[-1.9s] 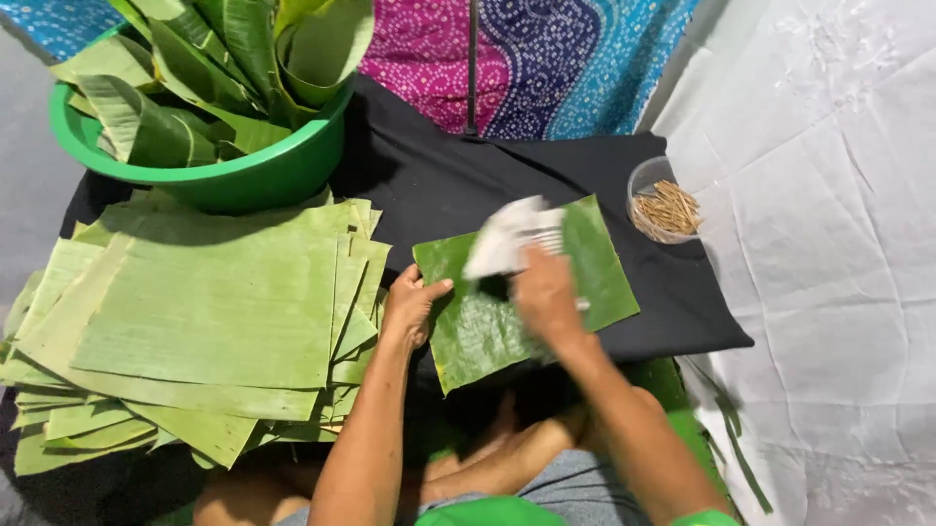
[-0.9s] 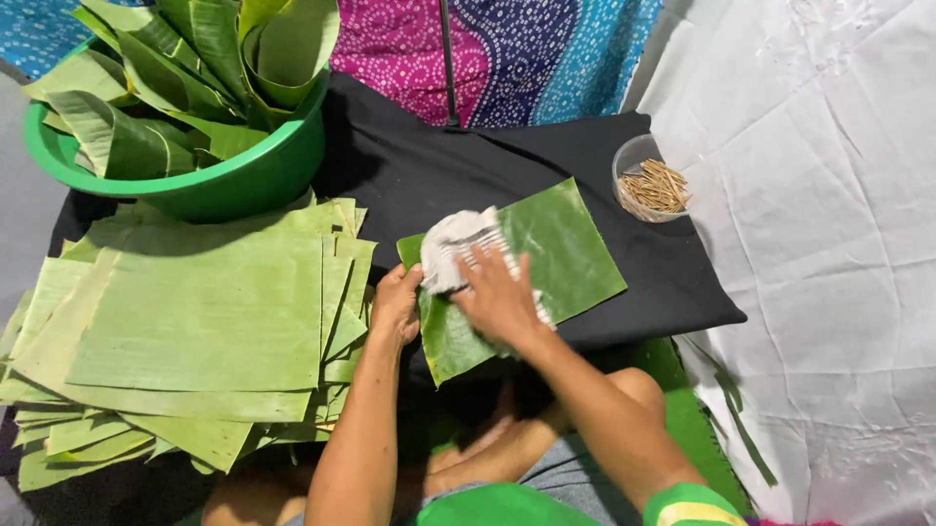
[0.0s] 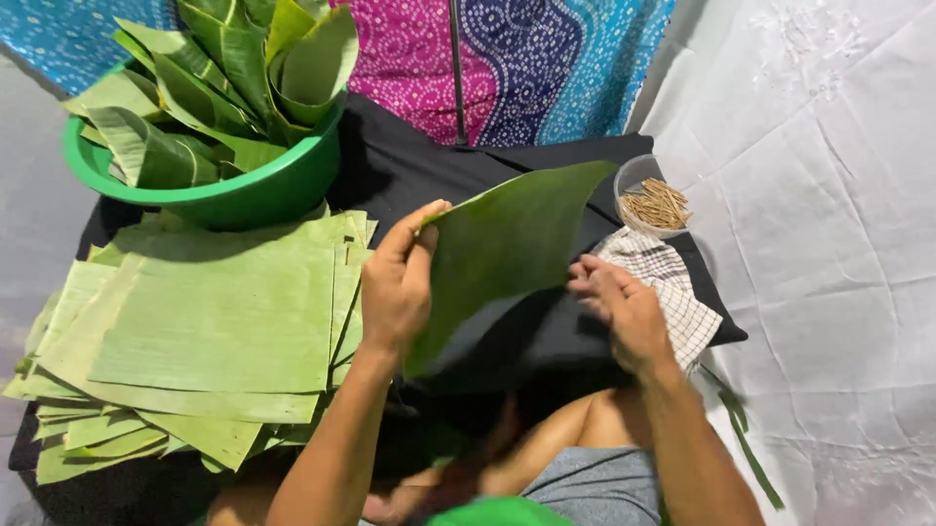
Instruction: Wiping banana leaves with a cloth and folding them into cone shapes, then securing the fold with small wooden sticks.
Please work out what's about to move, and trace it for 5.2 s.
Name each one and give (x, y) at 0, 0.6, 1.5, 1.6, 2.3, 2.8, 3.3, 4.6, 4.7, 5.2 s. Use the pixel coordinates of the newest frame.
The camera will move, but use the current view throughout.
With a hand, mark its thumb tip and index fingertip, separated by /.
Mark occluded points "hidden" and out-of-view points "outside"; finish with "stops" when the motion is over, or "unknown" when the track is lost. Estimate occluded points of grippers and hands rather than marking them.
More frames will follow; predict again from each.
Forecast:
banana leaf sheet: (497, 251) (557, 312) (547, 287) (534, 283) (526, 292) (530, 291) (504, 295) (517, 291) (516, 290) (510, 302)
left hand: (429, 235)/(445, 205) (482, 314)/(462, 267) (437, 254)/(409, 198) (424, 268)/(409, 222) (538, 311)/(522, 287) (524, 285)/(514, 265) (488, 255)/(485, 220) (476, 258)/(494, 237) (476, 250)/(487, 242) (475, 294)/(484, 270)
right hand: (599, 272)/(587, 257) (610, 274)/(594, 297) (656, 257)/(653, 246) (628, 273)/(629, 257) (596, 287)/(608, 261) (586, 303)/(584, 262) (573, 325)/(547, 301) (635, 274)/(618, 246) (634, 261)/(614, 243) (584, 314)/(578, 320)

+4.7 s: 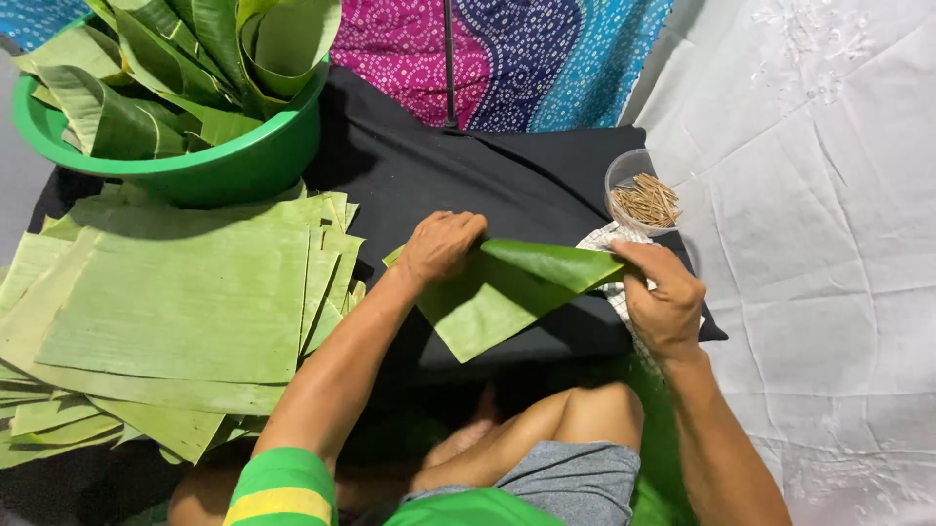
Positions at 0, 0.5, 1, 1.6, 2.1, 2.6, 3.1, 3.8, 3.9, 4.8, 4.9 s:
banana leaf sheet: (505, 285) (497, 297) (499, 303) (520, 249) (503, 236) (512, 260) (492, 306) (490, 323) (490, 329) (459, 311) (459, 313)
left hand: (465, 240)/(477, 232) (461, 285)/(472, 261) (448, 288)/(466, 266) (485, 275)/(483, 249) (494, 317)/(478, 261) (501, 338)/(522, 327) (458, 285)/(445, 220) (460, 307)/(447, 286) (456, 326)/(448, 301) (435, 272)/(432, 284) (445, 286)/(431, 291)
right hand: (630, 263)/(611, 243) (574, 315)/(567, 320) (637, 332)/(616, 307) (544, 339)/(539, 304) (518, 276)/(506, 257) (508, 296)/(539, 256) (518, 332)/(503, 297) (497, 364)/(493, 299) (501, 370)/(496, 311) (517, 343)/(484, 313) (519, 342)/(485, 316)

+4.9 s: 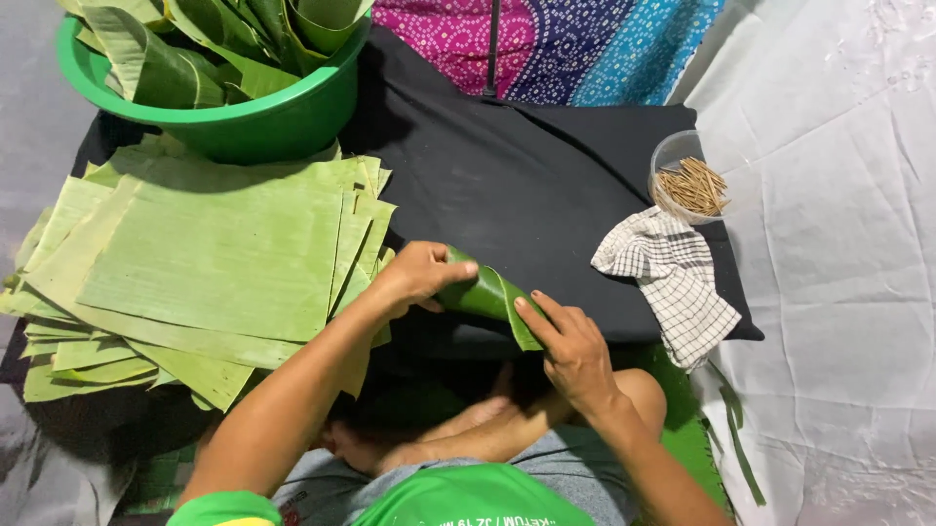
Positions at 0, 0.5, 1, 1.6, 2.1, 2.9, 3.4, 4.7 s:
banana leaf sheet: (488, 295) (505, 288) (501, 303) (493, 300) (493, 298) (478, 285) (507, 266) (520, 229)
left hand: (475, 267)/(460, 271) (472, 319)/(457, 252) (481, 306)/(482, 306) (486, 268)/(488, 273) (486, 264)/(486, 268) (478, 247)/(470, 232) (467, 253)/(469, 202) (519, 213)/(476, 180)
right hand: (548, 329)/(515, 301) (560, 326)/(548, 295) (563, 328)/(538, 289) (545, 316)/(527, 284) (537, 310)/(527, 275) (540, 312)/(523, 277) (558, 316)/(553, 269) (525, 306)/(538, 266)

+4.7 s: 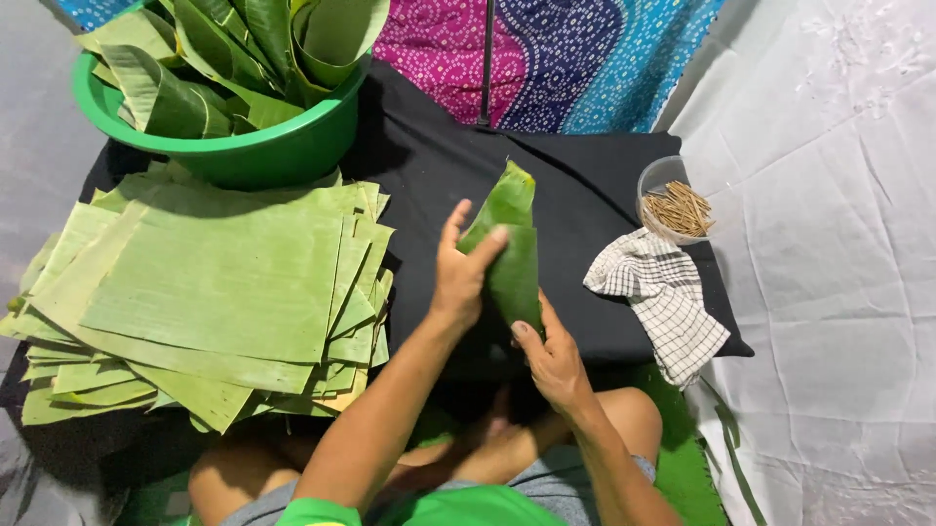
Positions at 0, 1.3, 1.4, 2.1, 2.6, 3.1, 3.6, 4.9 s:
banana leaf sheet: (510, 251) (483, 235) (485, 234) (521, 248) (557, 248) (594, 240) (589, 239) (585, 241)
left hand: (509, 236)/(468, 205) (486, 279)/(466, 261) (494, 281)/(471, 265) (523, 296)/(497, 274) (547, 294)/(532, 273) (584, 281)/(568, 264) (578, 279)/(565, 263) (576, 281)/(565, 264)
right hand: (517, 325)/(528, 286) (512, 329)/(527, 290) (499, 336)/(526, 289) (599, 313)/(601, 299) (694, 227)/(691, 217) (657, 236)/(662, 232) (684, 211)/(684, 213) (693, 194)/(692, 187)

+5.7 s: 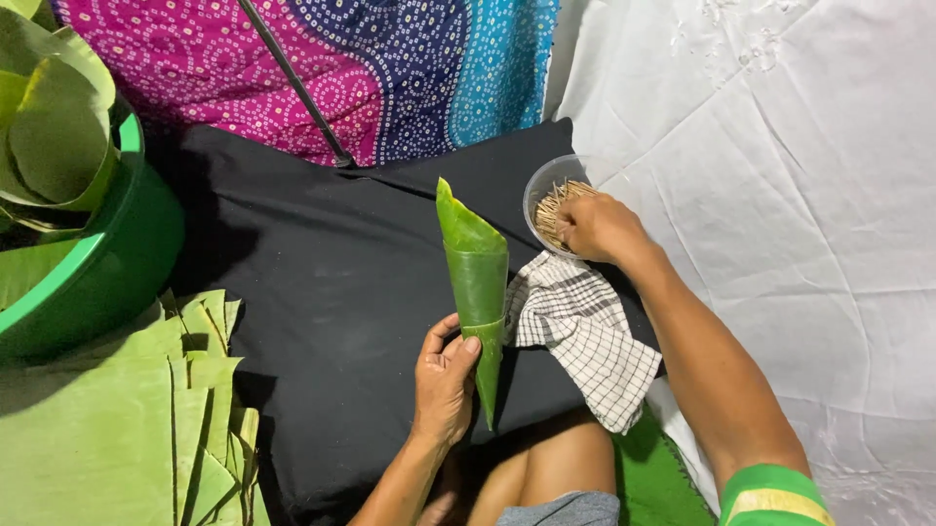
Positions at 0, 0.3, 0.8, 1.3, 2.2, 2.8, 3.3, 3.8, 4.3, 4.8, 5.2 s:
banana leaf sheet: (477, 286) (478, 287) (480, 288) (480, 289) (481, 290) (480, 290) (452, 281) (381, 321) (326, 356) (329, 360) (356, 388)
small wooden stick: hidden hidden hidden hidden hidden hidden hidden (421, 397) (360, 446) (353, 459) hidden
left hand: (474, 346)/(464, 317) (474, 346)/(464, 316) (476, 347)/(467, 317) (478, 348)/(467, 317) (478, 348)/(469, 317) (477, 347)/(466, 317) (461, 334)/(442, 313) (395, 390)/(372, 365) (346, 434)/(314, 405) (356, 444)/(308, 414) (355, 462)/(320, 441)
right hand: (574, 232)/(570, 235) (583, 211)/(584, 211) (554, 233)/(556, 229) (571, 211)/(575, 217) (580, 237)/(576, 231) (572, 232)/(569, 229) (551, 279)/(547, 264) (435, 411)/(429, 400) (366, 460)/(362, 454) (362, 468)/(360, 464) (366, 476)/(360, 483)

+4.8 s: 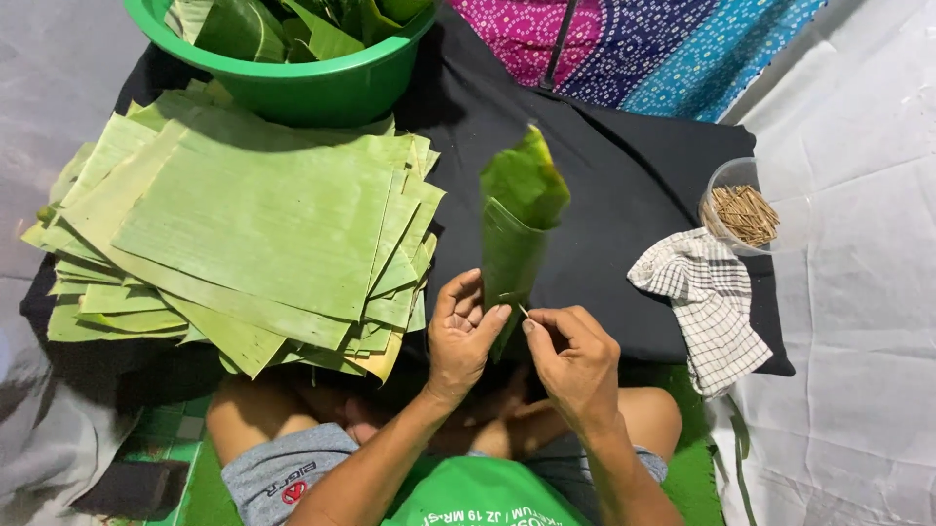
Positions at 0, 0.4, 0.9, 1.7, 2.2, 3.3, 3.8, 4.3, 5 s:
banana leaf sheet: (518, 234) (545, 259) (549, 260) (527, 257) (520, 252) (563, 270) (565, 274) (535, 255) (524, 252)
small wooden stick: (524, 311) hidden hidden (528, 321) (522, 322) hidden hidden (523, 323) (548, 318)
left hand: (510, 310)/(478, 271) (503, 323)/(488, 293) (504, 326)/(490, 293) (510, 318)/(488, 284) (505, 314)/(485, 285) (507, 327)/(498, 306) (507, 328)/(500, 307) (500, 321)/(493, 291) (496, 309)/(488, 288)
right hand: (529, 322)/(528, 317) (536, 326)/(532, 328) (535, 326)/(531, 333) (535, 332)/(541, 314) (524, 339)/(534, 314) (527, 335)/(530, 330) (530, 332)/(533, 329) (534, 341)/(530, 334) (550, 335)/(545, 322)

